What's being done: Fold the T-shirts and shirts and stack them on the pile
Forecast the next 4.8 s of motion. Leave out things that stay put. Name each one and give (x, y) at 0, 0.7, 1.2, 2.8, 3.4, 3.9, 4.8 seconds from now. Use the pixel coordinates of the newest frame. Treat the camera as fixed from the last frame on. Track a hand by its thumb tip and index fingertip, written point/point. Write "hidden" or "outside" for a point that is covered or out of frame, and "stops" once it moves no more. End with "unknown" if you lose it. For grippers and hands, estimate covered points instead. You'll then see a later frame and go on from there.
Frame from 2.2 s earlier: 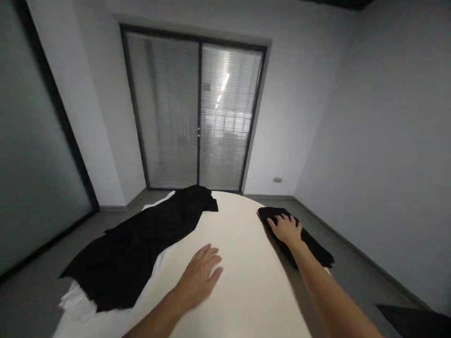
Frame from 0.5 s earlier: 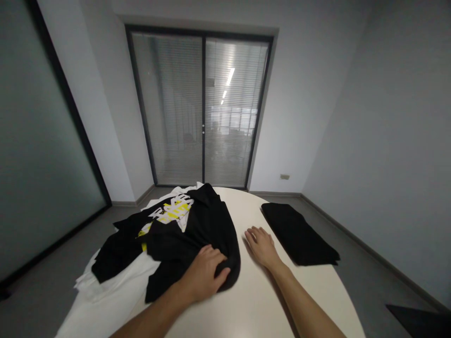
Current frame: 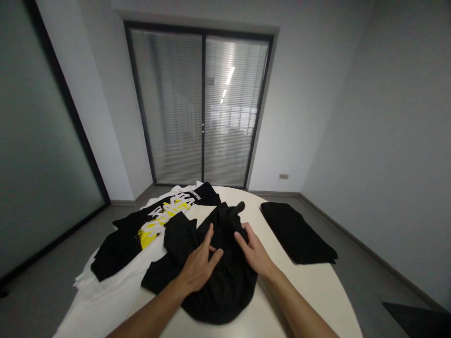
black T-shirt with grey Nike logo: (215, 258) (202, 278) (191, 279) (211, 234) (229, 258) (241, 290) (228, 284)
left hand: (220, 249)/(211, 225) (190, 222)/(198, 218) (189, 221)/(203, 222) (181, 217)/(177, 214) (215, 253)/(219, 231) (218, 253)/(221, 251) (198, 237)/(194, 244)
right hand: (236, 234)/(237, 234) (219, 303)/(215, 275) (223, 262)/(221, 239) (251, 230)/(247, 225) (257, 235)/(262, 228) (274, 227)/(269, 226) (280, 228)/(274, 223)

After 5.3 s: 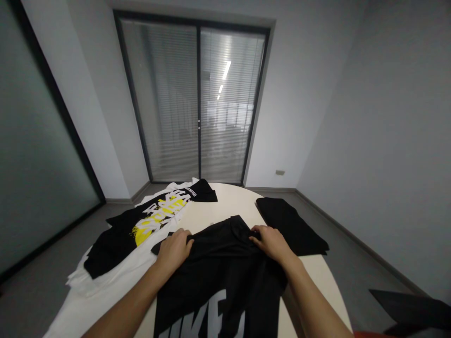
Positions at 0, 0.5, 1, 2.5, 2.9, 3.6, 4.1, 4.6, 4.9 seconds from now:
black T-shirt with grey Nike logo: (220, 280) (222, 277) (223, 275) (211, 249) (212, 247) (209, 230) (210, 230) stops
left hand: (191, 238)/(191, 237) (191, 233)/(193, 228) (182, 217)/(182, 216) (174, 219)/(176, 212) (208, 280)/(212, 261) (195, 235)/(194, 235) (202, 258)/(205, 245) (193, 233)/(197, 233) (206, 262)/(208, 242)
right hand: (251, 236)/(251, 231) (279, 214)/(280, 209) (275, 218)/(278, 219) (264, 224)/(265, 219) (250, 259)/(244, 253) (264, 227)/(258, 221) (242, 237)/(237, 235) (256, 234)/(242, 223) (242, 244)/(235, 240)

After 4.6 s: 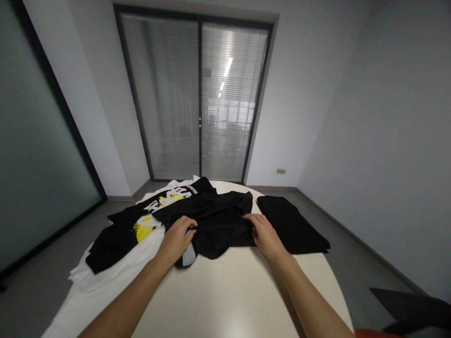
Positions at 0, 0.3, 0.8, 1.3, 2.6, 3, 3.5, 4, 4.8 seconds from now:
black T-shirt with grey Nike logo: (211, 223) (212, 224) (216, 221) (214, 222) (216, 252) (219, 248) (218, 252) (219, 260) (217, 268)
left hand: (194, 230)/(198, 230) (207, 259)/(209, 239) (196, 223)/(194, 223) (193, 223)/(188, 233) (198, 260)/(201, 232) (198, 250)/(203, 234) (189, 296)/(200, 240) (210, 279)/(208, 240) (210, 231)/(203, 223)
right hand: (257, 232)/(243, 220) (243, 241)/(235, 238) (252, 219)/(251, 223) (244, 236)/(250, 239) (250, 264)/(247, 248) (254, 281)/(244, 237) (254, 279)/(247, 235) (239, 276)/(235, 233) (230, 230)/(236, 222)

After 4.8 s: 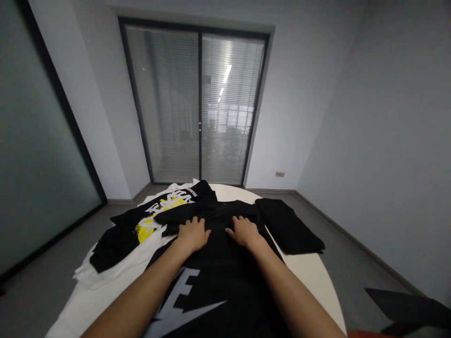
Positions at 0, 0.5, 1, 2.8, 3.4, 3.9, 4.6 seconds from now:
left hand: (208, 231)/(202, 224) (181, 211)/(175, 207) (170, 194)/(171, 192) (199, 224)/(193, 214) (205, 229)/(203, 220) (205, 230)/(203, 219) (191, 221)/(186, 212)
right hand: (228, 230)/(233, 223) (250, 221)/(248, 210) (265, 212)/(268, 211) unknown

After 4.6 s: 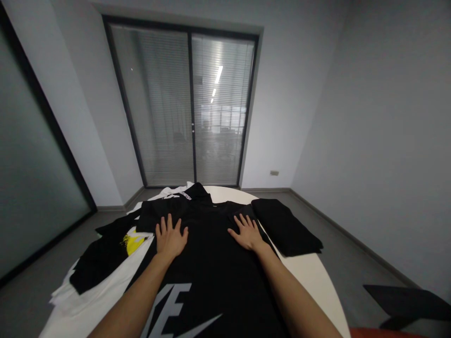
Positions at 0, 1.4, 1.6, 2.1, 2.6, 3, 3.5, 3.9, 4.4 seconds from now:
left hand: (186, 228)/(180, 218) (219, 244)/(212, 228) (218, 244)/(213, 229) (220, 241)/(213, 226) stops
right hand: (229, 229)/(235, 217) (259, 225)/(258, 224) (255, 226)/(258, 225) (253, 219)/(254, 213) (254, 218)/(250, 206) (244, 216)/(239, 204) (225, 229)/(226, 214) (221, 224)/(223, 227) (231, 236)/(224, 227)

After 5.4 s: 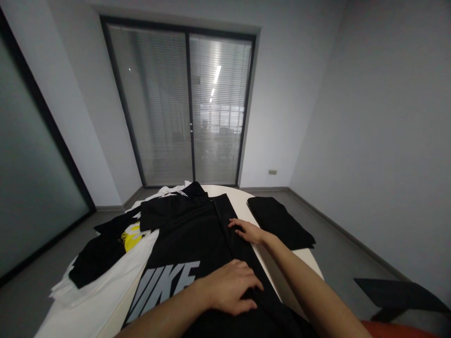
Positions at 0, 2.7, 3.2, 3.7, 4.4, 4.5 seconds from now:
black T-shirt with grey Nike logo: (197, 255) hidden (203, 262) stops

